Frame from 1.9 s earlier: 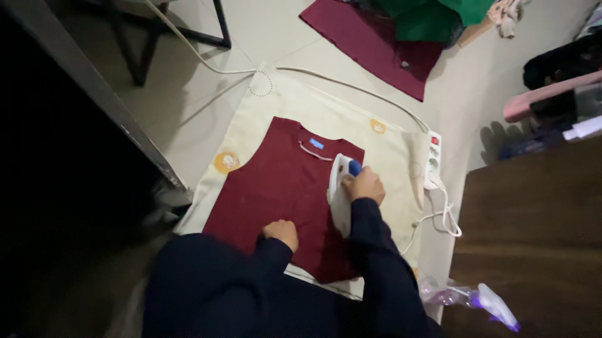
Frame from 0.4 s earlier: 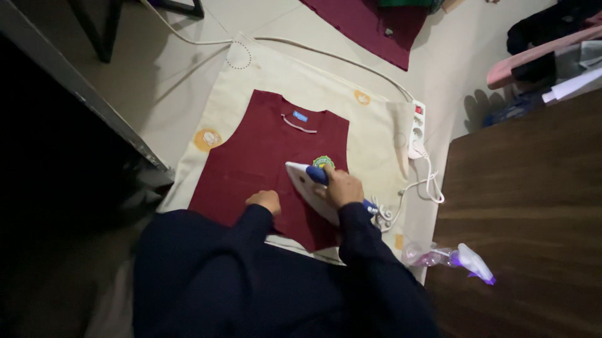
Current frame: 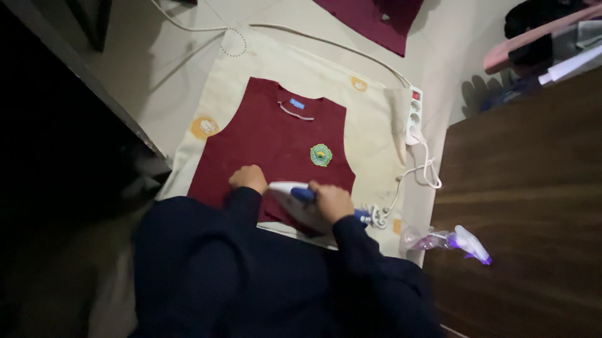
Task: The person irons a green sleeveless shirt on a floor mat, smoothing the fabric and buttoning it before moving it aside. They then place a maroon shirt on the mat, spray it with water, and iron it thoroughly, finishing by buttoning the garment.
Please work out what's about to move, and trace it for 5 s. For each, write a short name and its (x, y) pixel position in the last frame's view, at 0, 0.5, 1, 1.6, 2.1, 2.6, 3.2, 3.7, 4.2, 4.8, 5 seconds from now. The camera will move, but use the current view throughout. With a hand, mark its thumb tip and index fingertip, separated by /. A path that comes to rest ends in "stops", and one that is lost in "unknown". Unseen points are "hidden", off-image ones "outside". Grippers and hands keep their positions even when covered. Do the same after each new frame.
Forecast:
white and blue iron: (307, 204) (325, 177) (337, 123) (340, 121) (345, 130) (381, 161) stops
left hand: (259, 180)/(256, 177) (301, 214)/(291, 174) (297, 193)/(293, 171) (298, 194)/(295, 170) (298, 205)/(293, 175) (277, 171)/(270, 162) (281, 158)/(282, 155) (284, 163)/(279, 158) (283, 159)/(281, 160) (280, 159)/(280, 157) (285, 157)/(278, 159)
right hand: (308, 204)/(312, 188) (323, 172)/(339, 162) (335, 115)/(349, 108) (335, 112)/(350, 103) (342, 121)/(355, 111) (360, 147)/(384, 133) (296, 162)/(307, 164) (290, 165)/(300, 169) (289, 160)/(293, 164) (291, 161)/(290, 163) (287, 162)/(288, 164)

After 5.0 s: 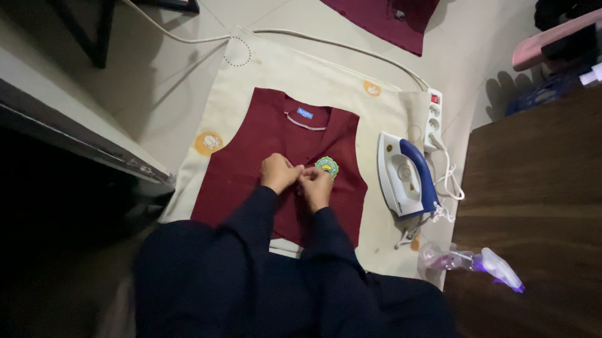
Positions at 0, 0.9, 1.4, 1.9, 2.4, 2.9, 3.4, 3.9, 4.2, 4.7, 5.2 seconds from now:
white and blue iron: (405, 176) (400, 174) (436, 146) (425, 137) stops
right hand: (300, 173)/(301, 174) (410, 162)/(425, 152) (442, 161)/(449, 152) (415, 152)/(435, 148) (304, 179)/(315, 177) (324, 175)/(329, 173) (312, 176)/(314, 175) (306, 175)/(313, 178) (304, 177)/(307, 177) stops

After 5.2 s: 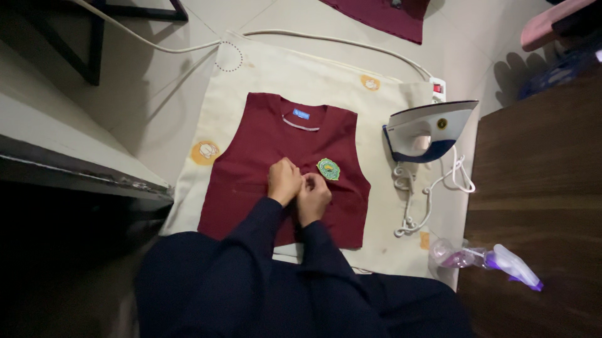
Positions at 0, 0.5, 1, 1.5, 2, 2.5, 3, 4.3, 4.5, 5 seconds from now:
left hand: (297, 167)/(293, 168) (297, 170)/(294, 174) (301, 171)/(293, 166) (299, 168)/(291, 164) (296, 170)/(294, 167) (294, 196)/(295, 191) (298, 201)/(297, 197) (301, 200)/(301, 199) stops
right hand: (304, 179)/(306, 178) (305, 177)/(303, 179) (303, 180)/(311, 179) (315, 216)/(336, 203) (308, 232)/(321, 220) (307, 212)/(307, 206) (305, 211)/(311, 206) (307, 202)/(316, 198) (307, 205)/(317, 199) (314, 202)/(315, 204)

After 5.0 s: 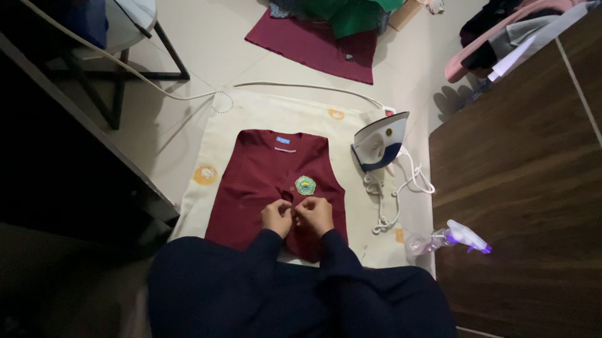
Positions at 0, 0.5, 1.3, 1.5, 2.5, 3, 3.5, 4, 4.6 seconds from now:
left hand: (290, 208)/(289, 205) (289, 206)/(284, 211) (300, 214)/(292, 207) (293, 213)/(287, 206) (291, 211)/(285, 210) (290, 228)/(291, 224) (282, 237)/(286, 234) (302, 243)/(297, 236) (287, 244)/(284, 240)
right hand: (298, 206)/(300, 209) (290, 211)/(294, 211) (298, 206)/(298, 213) (299, 214)/(299, 205) (297, 233)/(301, 210) (306, 231)/(312, 230) (316, 229)/(321, 226) (317, 230)/(318, 226) (295, 248)/(300, 242)

